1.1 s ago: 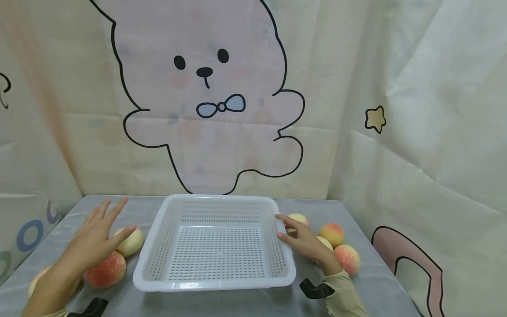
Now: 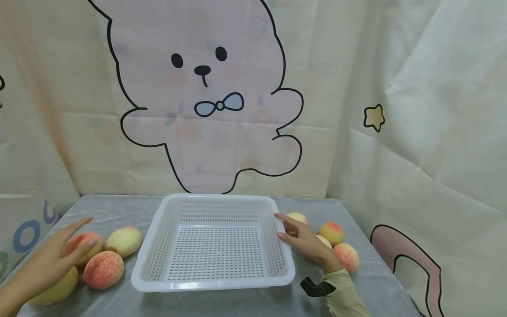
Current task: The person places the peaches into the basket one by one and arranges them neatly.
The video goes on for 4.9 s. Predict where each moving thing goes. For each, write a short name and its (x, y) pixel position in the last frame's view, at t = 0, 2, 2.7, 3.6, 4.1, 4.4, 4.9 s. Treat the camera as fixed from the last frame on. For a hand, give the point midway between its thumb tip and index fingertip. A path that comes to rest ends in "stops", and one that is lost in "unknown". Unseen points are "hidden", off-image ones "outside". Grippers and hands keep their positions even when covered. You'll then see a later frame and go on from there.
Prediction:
pale yellow peach with pink blush: (53, 285) (43, 285) (58, 261) (108, 233) (128, 224) (136, 218) (151, 216)
left hand: (92, 230) (48, 276) (59, 254) (107, 230) (127, 221) (137, 215) (154, 213)

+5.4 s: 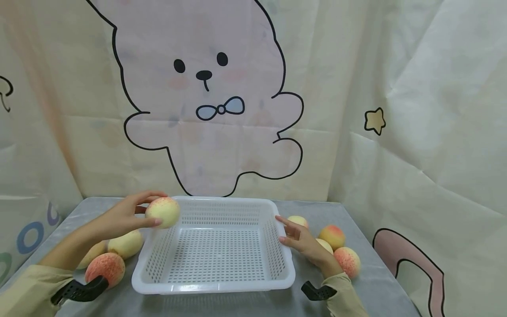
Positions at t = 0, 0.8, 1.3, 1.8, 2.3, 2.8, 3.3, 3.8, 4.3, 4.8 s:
pale yellow peach with pink blush: (162, 213) (177, 203) (187, 209) (194, 216) (193, 226) (191, 229) stops
left hand: (167, 210) (182, 200) (193, 207) (199, 213) (198, 225) (194, 229) (193, 226) (195, 213) (191, 205) (172, 202)

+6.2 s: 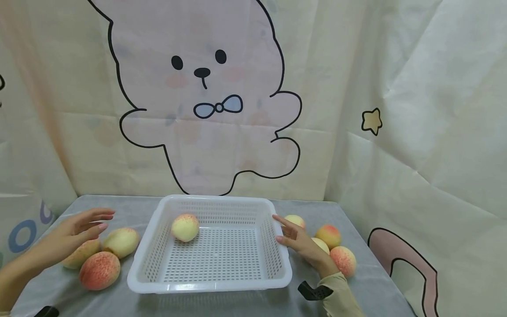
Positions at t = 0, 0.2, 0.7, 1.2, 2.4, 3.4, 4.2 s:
orange-pink and yellow peach: (81, 252) (81, 252) (81, 252) (81, 252) (79, 250) (79, 234) (104, 217)
left hand: (111, 220) (100, 221) (78, 228) (78, 234) (80, 243) (80, 228) (103, 212)

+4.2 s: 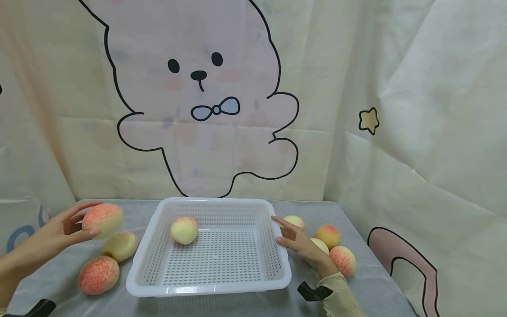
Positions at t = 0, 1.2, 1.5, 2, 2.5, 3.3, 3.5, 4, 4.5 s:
orange-pink and yellow peach: (102, 221) (160, 206) (171, 207) (190, 211) (204, 215) (208, 223) (207, 222) (207, 224) (209, 227)
left hand: (101, 216) (162, 203) (173, 205) (192, 209) (207, 212) (212, 221) (211, 220) (212, 222) (214, 226)

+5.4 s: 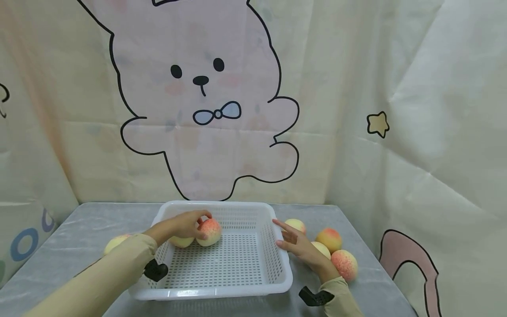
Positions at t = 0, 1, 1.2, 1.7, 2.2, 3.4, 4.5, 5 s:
left hand: (212, 230) (202, 213) (197, 210) (172, 209) (131, 215) (102, 243) (98, 271) (102, 271)

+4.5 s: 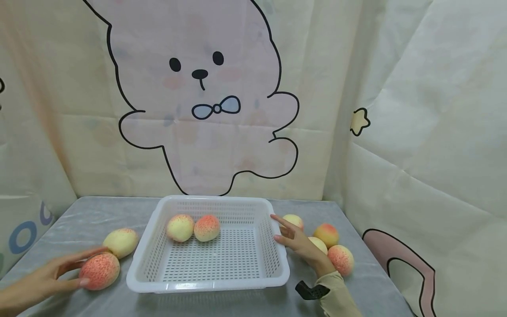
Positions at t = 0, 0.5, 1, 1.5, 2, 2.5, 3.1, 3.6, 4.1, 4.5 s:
red speckled peach: (100, 271) (100, 271) (99, 271) (97, 271) (91, 264) (100, 237) (133, 212) (161, 203) (177, 201) (187, 201)
left hand: (97, 263) (100, 263) (100, 263) (96, 263) (92, 255) (99, 230) (132, 207) (162, 201) (180, 198) (191, 199)

